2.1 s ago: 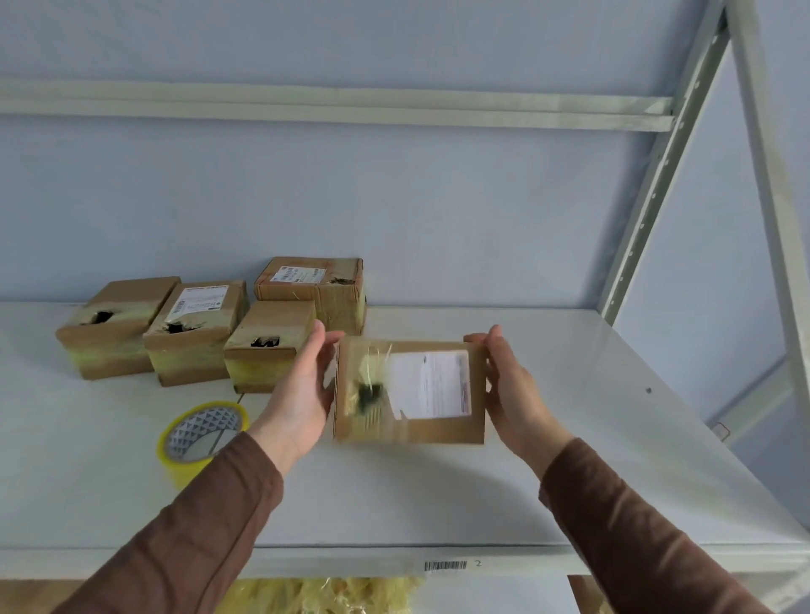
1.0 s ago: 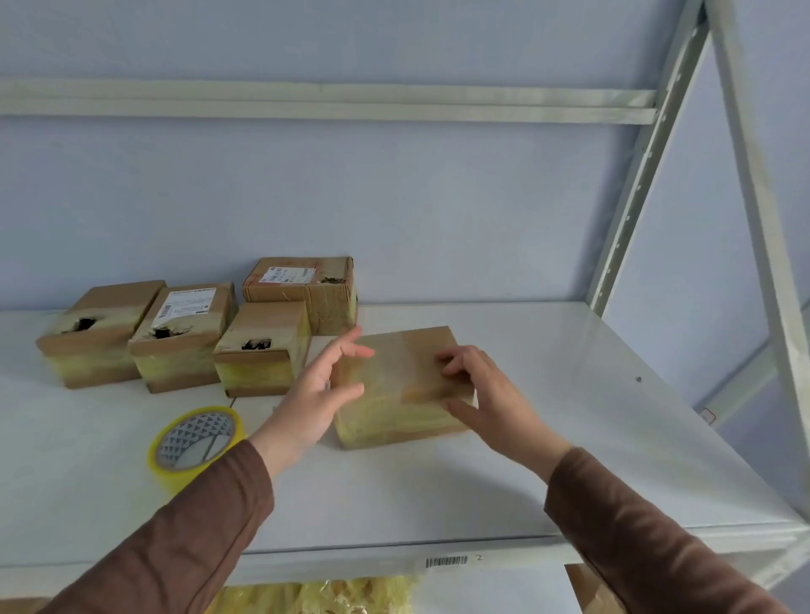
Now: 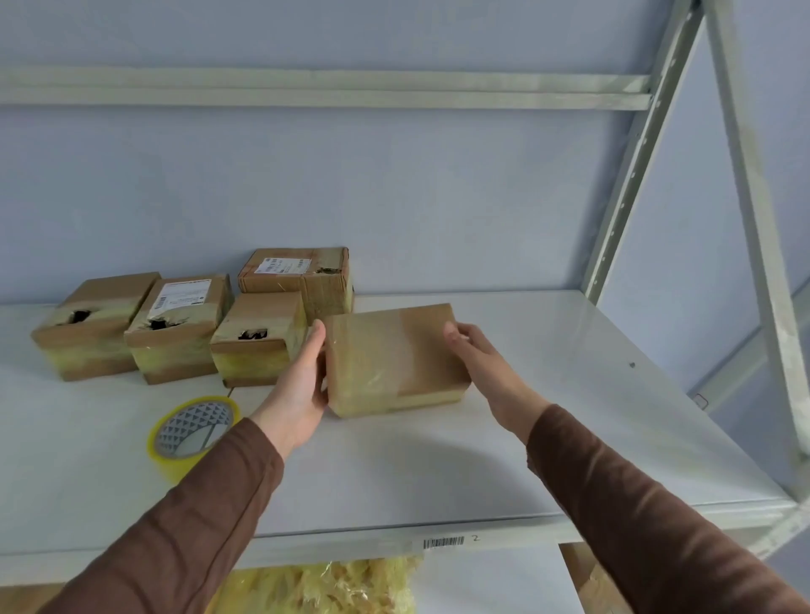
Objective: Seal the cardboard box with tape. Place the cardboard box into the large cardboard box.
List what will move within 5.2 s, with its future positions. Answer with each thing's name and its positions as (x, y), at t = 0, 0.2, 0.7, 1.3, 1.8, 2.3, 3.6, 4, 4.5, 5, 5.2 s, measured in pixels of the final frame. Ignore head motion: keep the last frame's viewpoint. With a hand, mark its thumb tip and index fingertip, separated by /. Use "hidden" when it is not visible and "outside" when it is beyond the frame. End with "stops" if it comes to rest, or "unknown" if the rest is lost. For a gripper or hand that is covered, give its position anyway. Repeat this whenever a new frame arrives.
taped cardboard box with white label: (395, 360) (401, 369) (430, 372) (650, 425) outside outside outside outside outside stops
left hand: (323, 321)/(353, 333) (350, 345)/(337, 330) (406, 353)/(415, 356) (616, 471)/(580, 385) outside outside outside outside outside outside outside
right hand: (448, 321)/(440, 332) (455, 324)/(459, 339) (475, 333)/(488, 326) (733, 479)/(710, 452) outside outside outside outside outside outside outside

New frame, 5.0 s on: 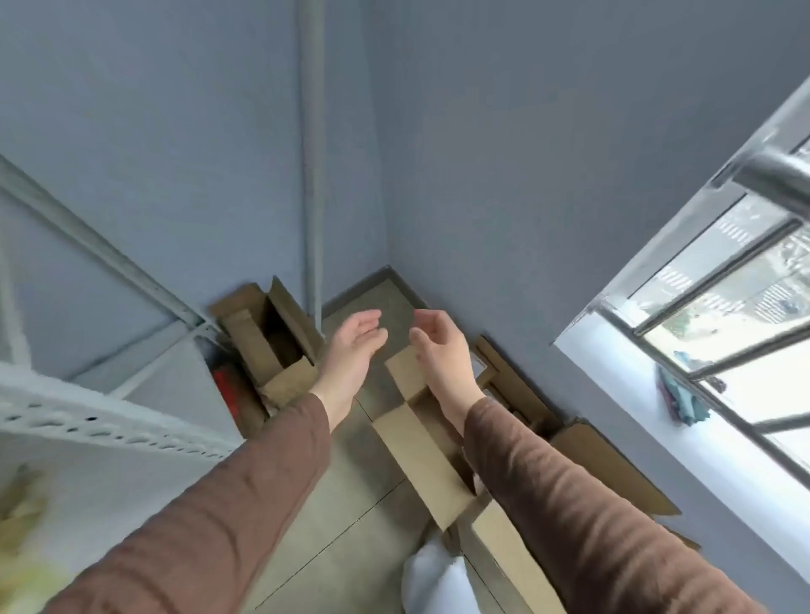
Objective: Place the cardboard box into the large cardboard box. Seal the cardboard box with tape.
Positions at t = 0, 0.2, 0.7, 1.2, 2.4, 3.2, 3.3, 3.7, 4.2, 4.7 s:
left hand: (383, 330)/(382, 310) (282, 356)/(283, 329) unknown
right hand: (417, 328)/(414, 311) (315, 340)/(305, 330) unknown

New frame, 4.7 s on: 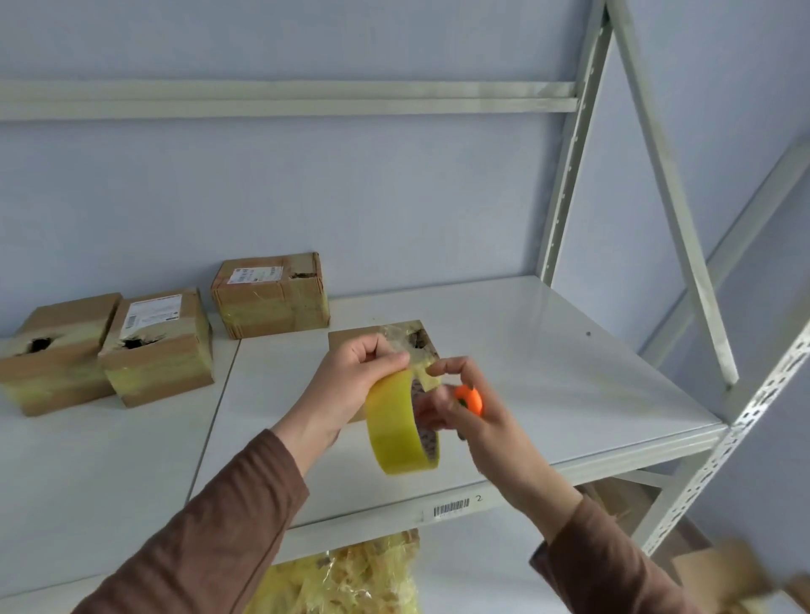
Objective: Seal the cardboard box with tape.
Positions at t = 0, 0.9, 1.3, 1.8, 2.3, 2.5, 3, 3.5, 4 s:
small plain cardboard box with corner hole: (390, 348) (390, 348) (390, 348) (390, 369) (391, 372) (392, 372) (384, 363) (381, 366) (380, 358)
yellow tape roll: (402, 422) (451, 425) (450, 423) (450, 426) (447, 426) (449, 423) (447, 366) (416, 308) (434, 409)
orange carrot-shaped cutter: (467, 401) (471, 391) (468, 384) (469, 389) (464, 388) (469, 385) (480, 334) (454, 328) (461, 391)
left hand: (409, 355)/(394, 370) (416, 302)/(412, 308) (416, 310)/(408, 317) (397, 312)/(388, 307) (423, 315)/(409, 337) (422, 302)/(407, 301) (400, 345)/(417, 332) (400, 365)/(404, 321) (388, 347)/(418, 312)
right hand: (431, 390)/(428, 381) (436, 380)/(431, 372) (432, 375)/(427, 370) (434, 380)/(429, 373) (430, 380)/(425, 374) (435, 377)/(429, 374) (449, 313)/(435, 307) (425, 317)/(427, 333) (429, 378)/(456, 401)

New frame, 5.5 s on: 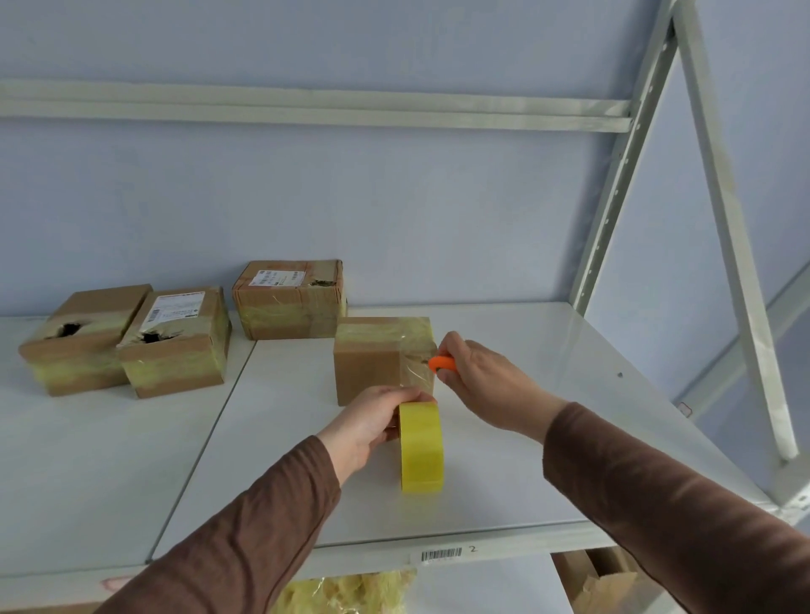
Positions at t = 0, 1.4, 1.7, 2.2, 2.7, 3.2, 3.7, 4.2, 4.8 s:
yellow tape roll: (421, 446) (360, 466) (353, 472) (393, 442) (425, 452) (427, 429) (428, 417) (428, 423) (428, 424)
orange carrot-shaped cutter: (442, 363) (416, 348) (412, 348) (458, 432) (472, 447) (469, 413) (460, 401) (462, 406) (460, 411)
left hand: (419, 388)/(434, 398) (385, 419)/(389, 438) (381, 410)/(389, 434) (408, 378)/(417, 392) (427, 311)/(432, 316) (427, 303)/(423, 305) (422, 313)/(415, 322) (414, 292)/(417, 293) (425, 309)/(398, 342)
right hand: (437, 365)/(444, 359) (416, 374)/(415, 348) (400, 372)/(411, 347) (435, 419)/(443, 421) (417, 450)/(457, 437) (428, 406)/(456, 405) (425, 392)/(449, 392) (428, 397)/(451, 397) (426, 404)/(448, 402)

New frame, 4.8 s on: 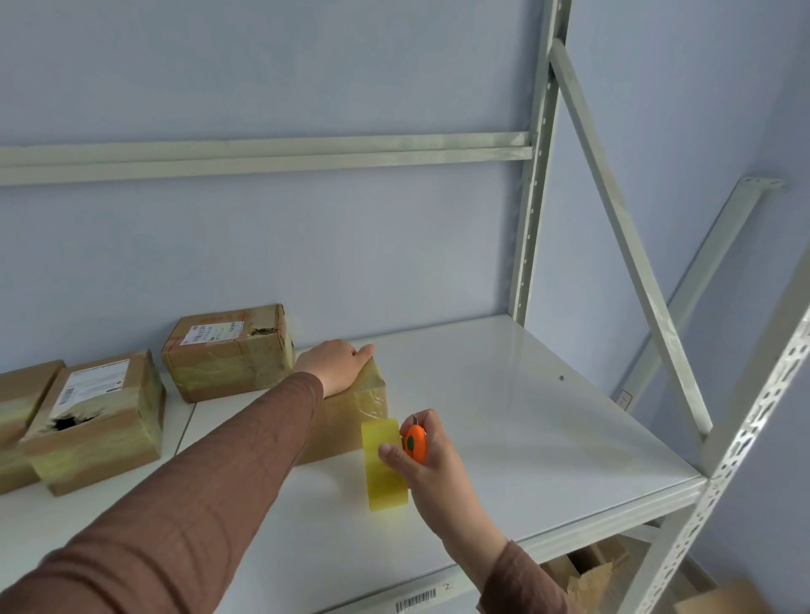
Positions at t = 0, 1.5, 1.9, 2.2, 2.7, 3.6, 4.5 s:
small plain cardboard box with corner hole: (342, 411) (317, 433) (325, 437) (315, 432) (309, 434) (310, 424) (310, 408)
yellow tape roll: (385, 465) (381, 419) (400, 451) (379, 403) (361, 403) (366, 416) (373, 488)
orange carrot-shaped cutter: (415, 444) (422, 420) (432, 430) (418, 404) (394, 400) (407, 416) (401, 460)
left hand: (371, 343)/(348, 380) (350, 429)/(364, 380) (352, 414)/(375, 379) (331, 382)/(368, 356) (335, 404)/(357, 364) (323, 384)/(348, 350) (315, 402)/(355, 379)
right hand: (380, 443)/(403, 437) (391, 411)/(396, 429) (391, 424)/(405, 442) (382, 367)/(377, 393) (362, 388)/(375, 413) (372, 404)/(365, 411) (367, 453)/(398, 476)

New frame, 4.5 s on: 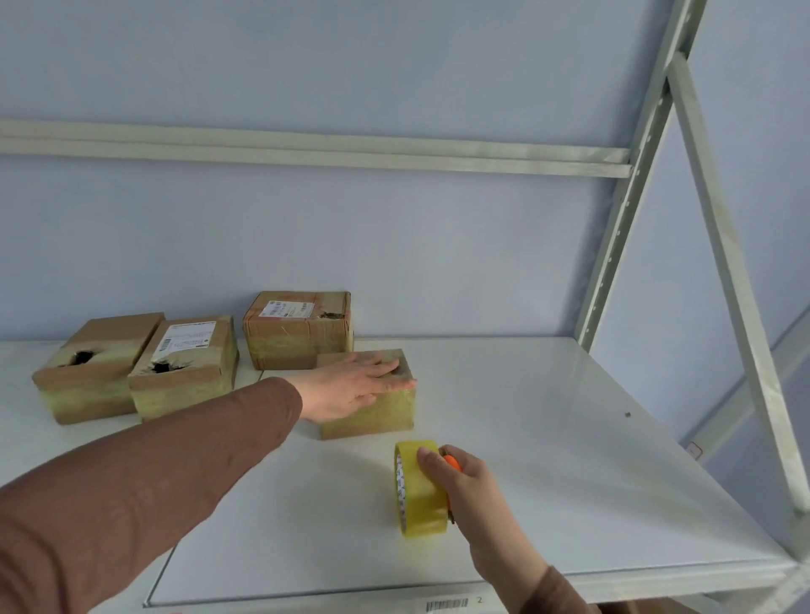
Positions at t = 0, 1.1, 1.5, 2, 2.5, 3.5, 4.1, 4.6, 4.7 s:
small plain cardboard box with corner hole: (368, 398) (363, 396) (363, 396) (363, 396) (358, 403) (347, 401) stops
yellow tape roll: (420, 487) (408, 493) (408, 490) (406, 486) (347, 529) (276, 522) (181, 515) stops
orange carrot-shaped cutter: (452, 466) (433, 395) (413, 406) (439, 362) (415, 395) (373, 404) (271, 469) (272, 484) (272, 484)
left hand: (372, 393)/(413, 378) (407, 439)/(422, 448) (407, 439)/(422, 443) (406, 439)/(423, 452) (375, 475)/(384, 504) (327, 433)/(339, 462) (253, 473)/(242, 481) (285, 448)/(287, 375) (318, 415)/(308, 361)
right hand: (420, 452)/(445, 481) (427, 399)/(424, 389) (414, 406)/(413, 395) (438, 370)/(436, 358) (404, 408)/(405, 390) (363, 392)/(351, 395) (266, 465)/(264, 468) (336, 413)/(344, 410) (379, 385)/(384, 367)

